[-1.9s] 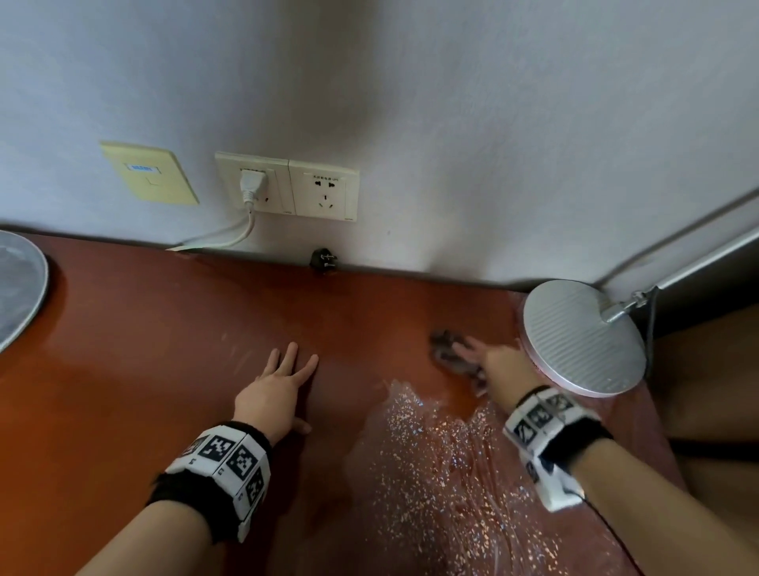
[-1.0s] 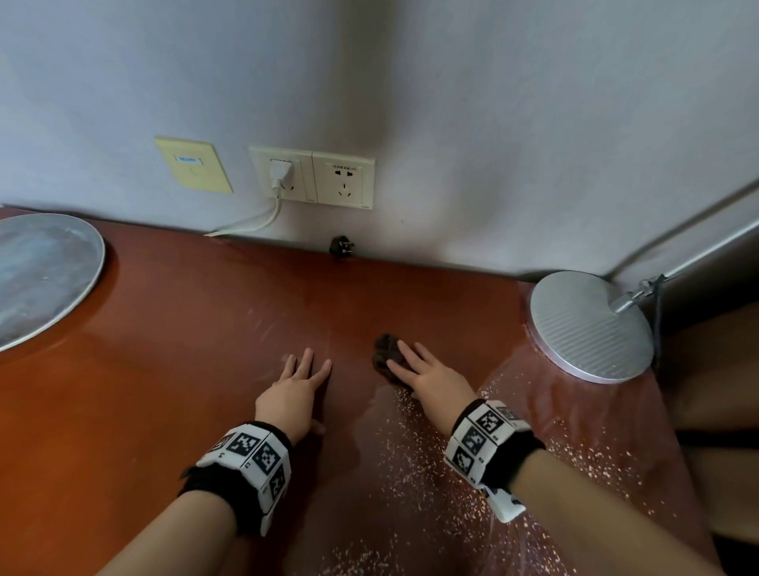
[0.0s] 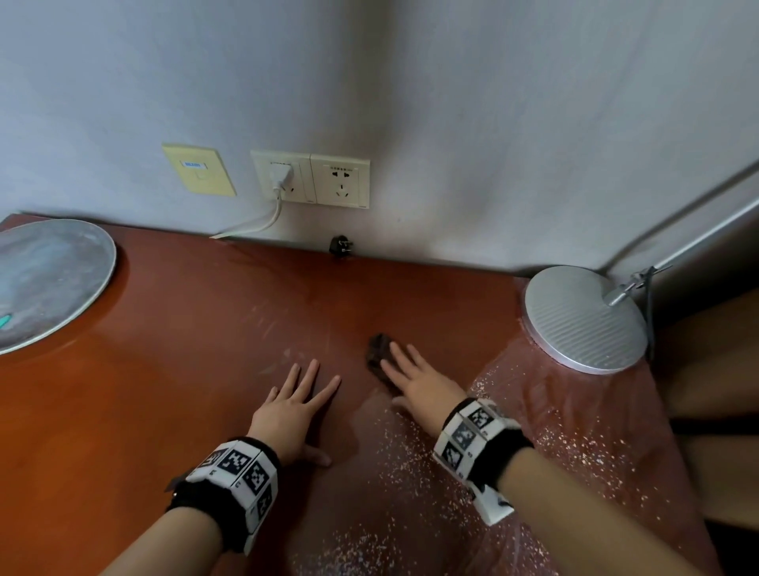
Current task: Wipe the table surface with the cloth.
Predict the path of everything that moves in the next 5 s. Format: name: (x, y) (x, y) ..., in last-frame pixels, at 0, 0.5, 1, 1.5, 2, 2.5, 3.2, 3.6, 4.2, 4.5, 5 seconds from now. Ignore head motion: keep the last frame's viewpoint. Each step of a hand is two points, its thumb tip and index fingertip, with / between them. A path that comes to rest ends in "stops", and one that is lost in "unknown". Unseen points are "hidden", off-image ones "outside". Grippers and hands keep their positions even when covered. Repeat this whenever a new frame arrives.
brown cleaning cloth: (381, 356) (340, 408) (310, 435) (282, 471) (272, 490) (278, 497) (289, 540) (321, 569) outside outside outside
left hand: (328, 462)/(339, 372) (323, 483)/(332, 393) (274, 502)/(300, 419) (231, 574)/(264, 449) outside/(248, 466) (154, 574)/(240, 485) outside/(224, 515) outside/(224, 514) outside/(224, 510) outside/(225, 507) outside/(281, 494)
right hand: (393, 395)/(380, 357) (394, 434)/(342, 408) (368, 467)/(317, 435) (337, 506)/(290, 462) (325, 530)/(280, 483) (328, 541)/(284, 495) outside/(291, 549) outside outside outside outside

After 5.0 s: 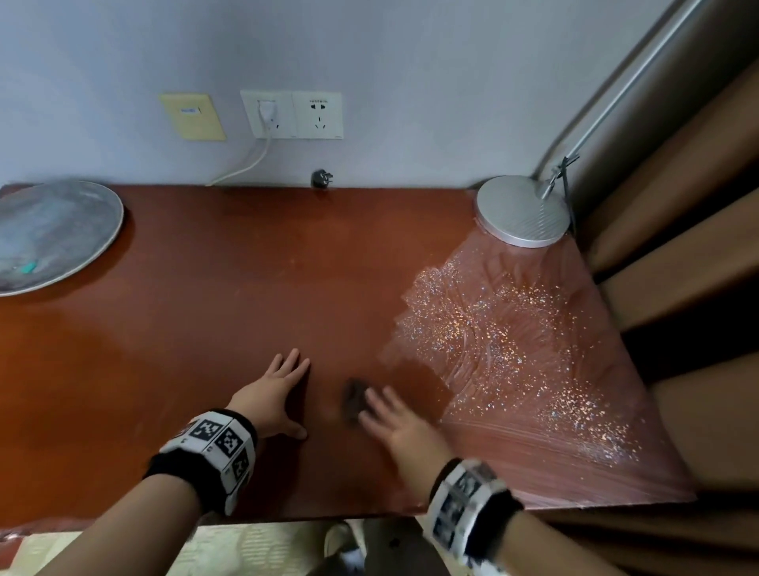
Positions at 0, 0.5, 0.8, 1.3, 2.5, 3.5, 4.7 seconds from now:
brown cleaning cloth: (356, 401) (360, 382) (430, 294) (428, 261) (465, 222) (488, 250) (563, 243)
left hand: (304, 432)/(309, 350) (344, 377)/(352, 313) (345, 356)/(362, 292) (359, 325)/(366, 258) (398, 298)/(398, 243) stops
right hand: (397, 431)/(356, 397) (397, 402)/(363, 371) (464, 322)/(433, 289) (456, 288)/(428, 256) (476, 240)/(467, 237) (517, 278)/(486, 254) (573, 263)/(550, 248)

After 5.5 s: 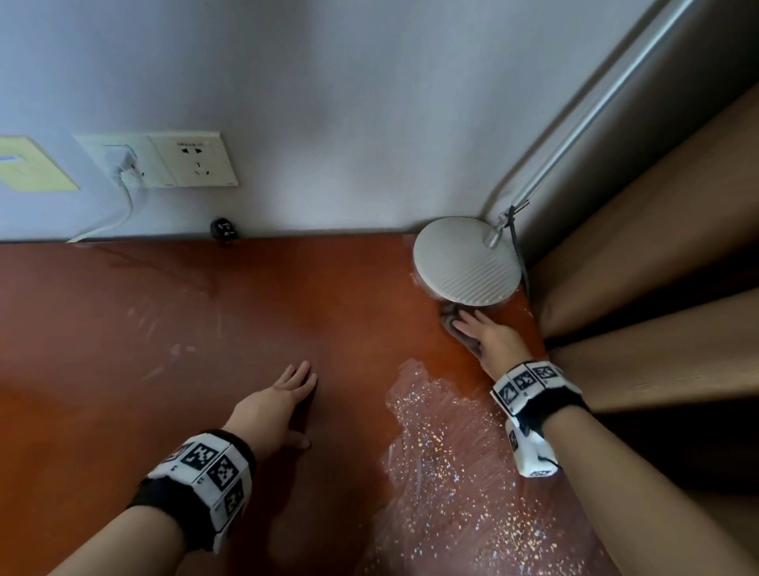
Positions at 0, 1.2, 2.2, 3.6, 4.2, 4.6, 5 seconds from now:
brown cleaning cloth: (458, 324) (352, 474) outside outside (566, 573) outside outside
left hand: (308, 436)/(321, 360) (245, 545)/(271, 457) (229, 548)/(266, 467) outside/(265, 529) outside/(308, 484) (353, 540)/(364, 448) (364, 523)/(374, 430)
right hand: (479, 342)/(447, 307) (401, 503)/(348, 472) outside outside outside outside outside

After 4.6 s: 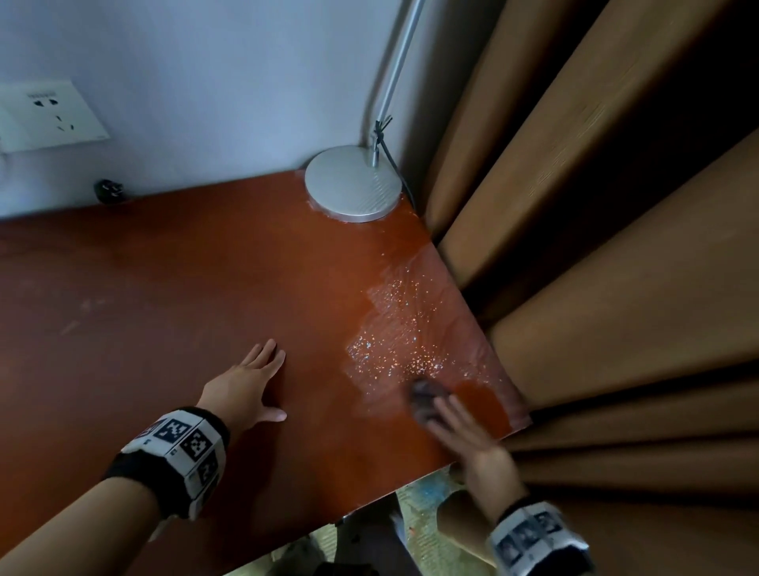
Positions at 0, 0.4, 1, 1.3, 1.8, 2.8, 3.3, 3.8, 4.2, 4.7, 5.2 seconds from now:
brown cleaning cloth: (426, 400) (414, 403) (394, 343) (329, 411) (311, 425) (342, 310) (379, 279) (422, 291) (474, 318) (432, 329) (399, 360)
left hand: (289, 408)/(285, 341) (296, 396)/(292, 326) (294, 396)/(293, 322) (294, 394)/(295, 322) (256, 358)/(292, 316) (250, 343)/(293, 310) (269, 342)/(293, 306) (281, 364)/(292, 306) (282, 368)/(292, 304) (281, 394)/(294, 325) (269, 429)/(282, 358)
right hand: (479, 464)/(426, 420) (466, 453)/(413, 418) (436, 378)/(394, 354) (385, 434)/(333, 429) (371, 442)/(332, 451) (387, 337)/(339, 311) (411, 300)/(374, 286) (442, 322)/(415, 297) (483, 354)/(463, 318) (444, 398)/(421, 358) (432, 415)/(394, 359)

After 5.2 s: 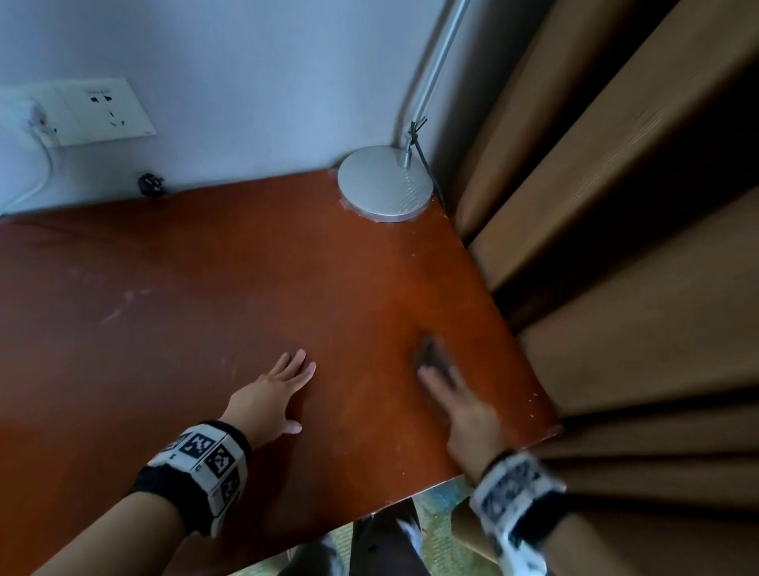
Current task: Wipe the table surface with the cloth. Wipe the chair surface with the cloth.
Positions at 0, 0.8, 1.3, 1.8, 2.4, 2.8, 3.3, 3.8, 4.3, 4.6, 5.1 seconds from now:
brown cleaning cloth: (432, 360) (428, 388) (429, 401) (527, 370) (430, 402) (325, 471) outside outside outside outside outside
left hand: (302, 422)/(315, 353) (286, 440)/(299, 379) (290, 423)/(307, 368) (365, 362)/(379, 337) (358, 404)/(382, 355) (306, 450)/(319, 396) outside outside outside outside outside
right hand: (464, 417)/(428, 359) (457, 484)/(425, 403) (469, 501)/(430, 422) (535, 412)/(527, 348) (437, 430)/(427, 390) (364, 456)/(334, 443) outside outside outside outside outside

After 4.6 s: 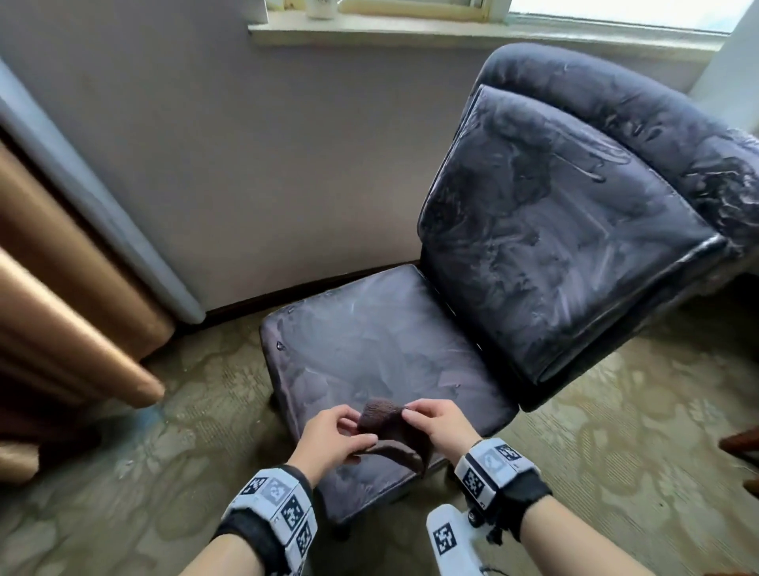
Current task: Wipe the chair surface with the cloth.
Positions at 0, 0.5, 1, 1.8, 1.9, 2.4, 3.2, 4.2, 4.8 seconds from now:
brown cleaning cloth: (394, 433) (382, 417) (370, 429) (363, 454) (362, 447) (340, 493) (374, 475) (330, 465) (315, 434)
left hand: (375, 441)/(365, 428) (355, 422)/(350, 402) (354, 422)/(348, 401) (325, 431)/(337, 405) (325, 432)/(337, 407) (321, 432)/(335, 411) (356, 489)/(368, 471) (329, 478)/(330, 450) (330, 444)/(302, 417)
right hand: (400, 414)/(396, 413) (405, 390)/(400, 396) (386, 426)/(383, 400) (379, 442)/(357, 433) (371, 448)/(355, 432) (356, 497)/(348, 497) (393, 451)/(370, 408) stops

